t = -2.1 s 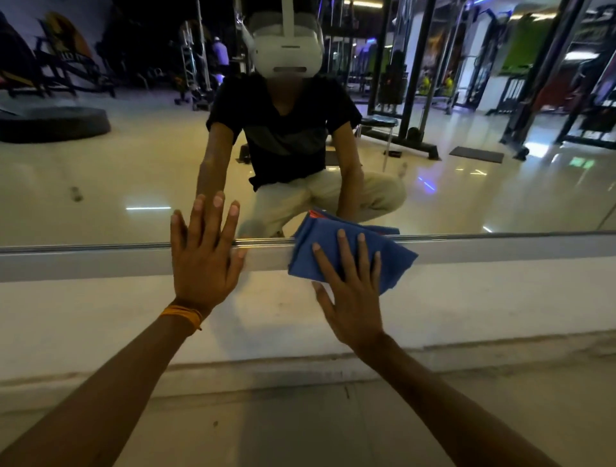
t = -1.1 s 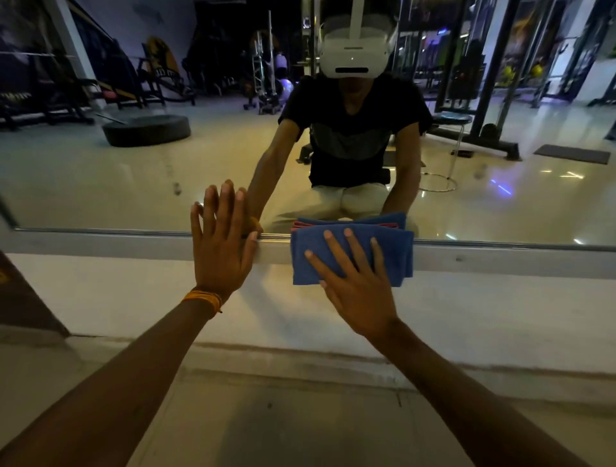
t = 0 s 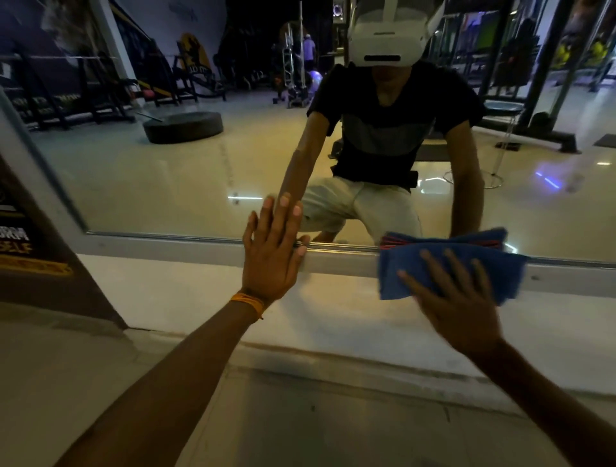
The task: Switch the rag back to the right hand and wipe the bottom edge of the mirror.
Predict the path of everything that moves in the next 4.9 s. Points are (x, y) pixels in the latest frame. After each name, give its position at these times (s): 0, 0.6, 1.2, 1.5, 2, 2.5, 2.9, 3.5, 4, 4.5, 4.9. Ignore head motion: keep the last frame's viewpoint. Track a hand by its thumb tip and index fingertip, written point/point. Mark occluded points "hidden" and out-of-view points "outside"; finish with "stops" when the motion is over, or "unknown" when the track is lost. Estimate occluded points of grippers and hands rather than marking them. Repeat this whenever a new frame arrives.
folded blue rag: (450, 272) (412, 269) (369, 267) (324, 263) (314, 264) (278, 261) (293, 261) (258, 253) (186, 242) (178, 249) (208, 254)
left hand: (302, 239)/(290, 204) (209, 235)/(195, 200) (214, 236)/(197, 204) (201, 237)/(187, 203) (210, 233)/(193, 200) (196, 236)/(187, 202) (186, 230)/(175, 197) (180, 235)/(173, 201) (109, 232)/(93, 203) (112, 234)/(93, 205) (96, 223)/(75, 193)
right hand: (419, 292)/(409, 263) (388, 291)/(374, 257) (349, 288)/(333, 255) (318, 284)/(291, 257) (294, 281)/(284, 254) (273, 276)/(248, 253) (282, 275)/(257, 253) (253, 264)/(222, 242) (186, 254)/(147, 231) (176, 260)/(141, 243) (210, 270)/(171, 247)

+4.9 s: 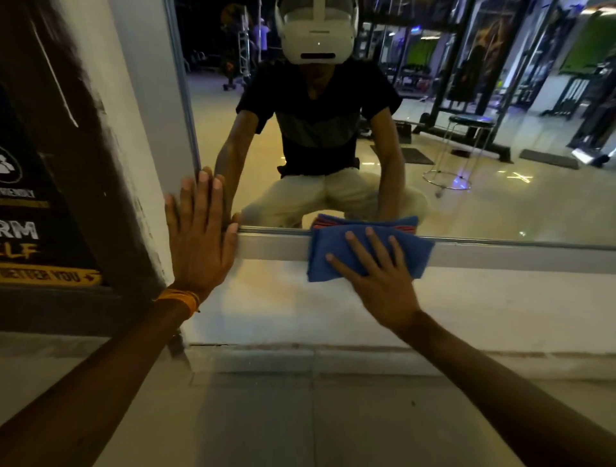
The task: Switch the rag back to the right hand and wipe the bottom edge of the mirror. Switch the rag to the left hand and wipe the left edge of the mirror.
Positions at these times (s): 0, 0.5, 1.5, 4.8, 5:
folded blue rag: (370, 253) (404, 251) (409, 245) (202, 212) (200, 217)
left hand: (231, 218)/(208, 178) (227, 220)/(211, 182) (207, 216)/(190, 176) (214, 206)/(171, 175) (226, 205)/(170, 178)
right hand: (355, 271)/(334, 246) (379, 266)/(386, 233) (389, 270)/(387, 233) (286, 219)/(272, 187) (286, 225)/(270, 189)

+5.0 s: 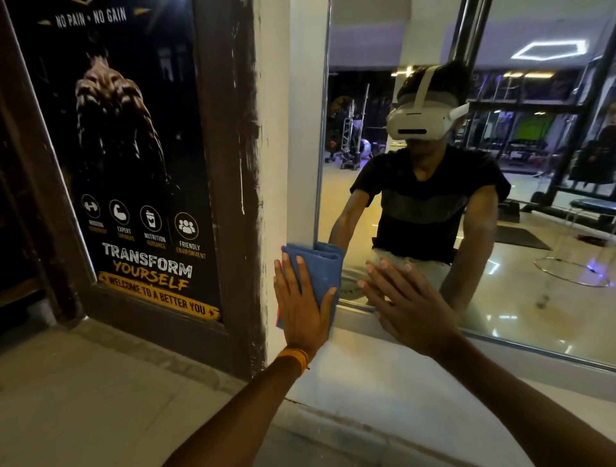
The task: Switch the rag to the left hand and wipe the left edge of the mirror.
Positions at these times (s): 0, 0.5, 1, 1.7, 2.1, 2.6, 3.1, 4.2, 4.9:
folded blue rag: (308, 287) (300, 264) (301, 254) (310, 159) (311, 108) (308, 109) (306, 107) (308, 130) (307, 61)
left hand: (329, 281)/(292, 254) (323, 252)/(285, 232) (325, 247)/(286, 220) (338, 143)/(296, 116) (341, 89)/(295, 57) (339, 92)/(303, 56) (335, 81)/(294, 54) (339, 112)/(309, 72) (344, 39)/outside
right hand: (376, 305)/(367, 273) (372, 307)/(364, 273) (374, 305)/(365, 274) (391, 200)/(390, 162) (389, 203)/(390, 166) (389, 204)/(390, 165) (388, 203)/(389, 164) (390, 200)/(389, 165) (406, 56)/outside

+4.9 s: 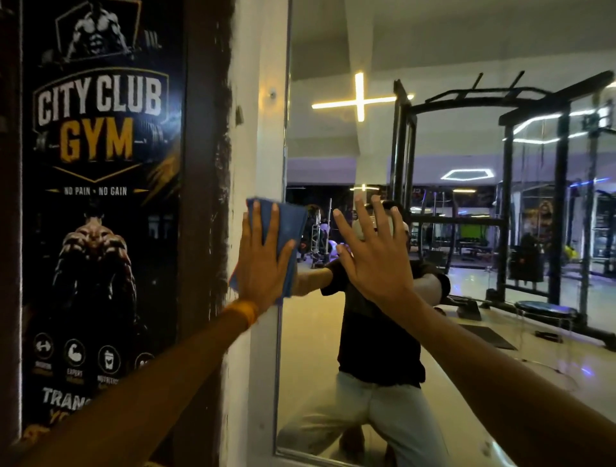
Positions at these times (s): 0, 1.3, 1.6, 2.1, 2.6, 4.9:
folded blue rag: (267, 248) (270, 234) (268, 195) (271, 160) (273, 127) (273, 30)
left hand: (293, 236)/(269, 205) (296, 217)/(264, 192) (293, 177)/(262, 151) (293, 146)/(264, 121) (295, 118)/(265, 104) (296, 10)/(267, 33)
right hand: (338, 245)/(344, 210) (339, 245)/(343, 209) (337, 230)/(341, 197) (328, 187)/(330, 152) (331, 190)/(332, 155) (332, 79)/(331, 49)

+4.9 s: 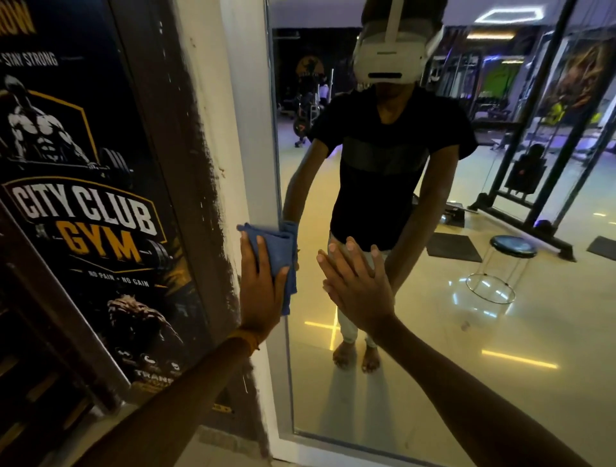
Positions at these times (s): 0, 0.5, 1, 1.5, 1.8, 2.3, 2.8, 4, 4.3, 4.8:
folded blue rag: (268, 270) (256, 161) (255, 160) (253, 118) outside outside (248, 40) outside outside outside
left hand: (289, 259)/(258, 231) (284, 146)/(244, 103) (287, 147)/(250, 104) (285, 100)/(246, 52) outside outside (276, 12)/outside outside outside outside
right hand: (326, 278)/(325, 248) (327, 103)/(334, 44) (328, 111)/(334, 55) stops

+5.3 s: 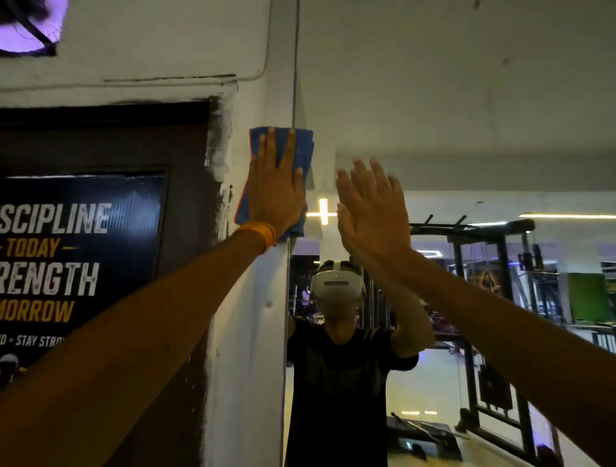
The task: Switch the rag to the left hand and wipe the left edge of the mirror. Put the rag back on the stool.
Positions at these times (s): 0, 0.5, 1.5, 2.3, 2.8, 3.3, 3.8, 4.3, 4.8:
folded blue rag: (275, 181) (275, 152) (278, 135) (273, 229) (274, 231) (271, 237) (272, 284) outside hidden
left hand: (302, 167)/(285, 138) (308, 137)/(277, 107) (300, 120)/(279, 85) (305, 217)/(281, 181) (306, 221)/(281, 182) (290, 217)/(276, 188) (274, 258)/(260, 246) outside/(305, 458) outside
right hand: (340, 206)/(345, 170) (343, 188)/(349, 154) (342, 187)/(350, 155) (343, 188)/(350, 154) (345, 196)/(352, 163) (343, 217)/(353, 183) (353, 278)/(357, 246) outside outside

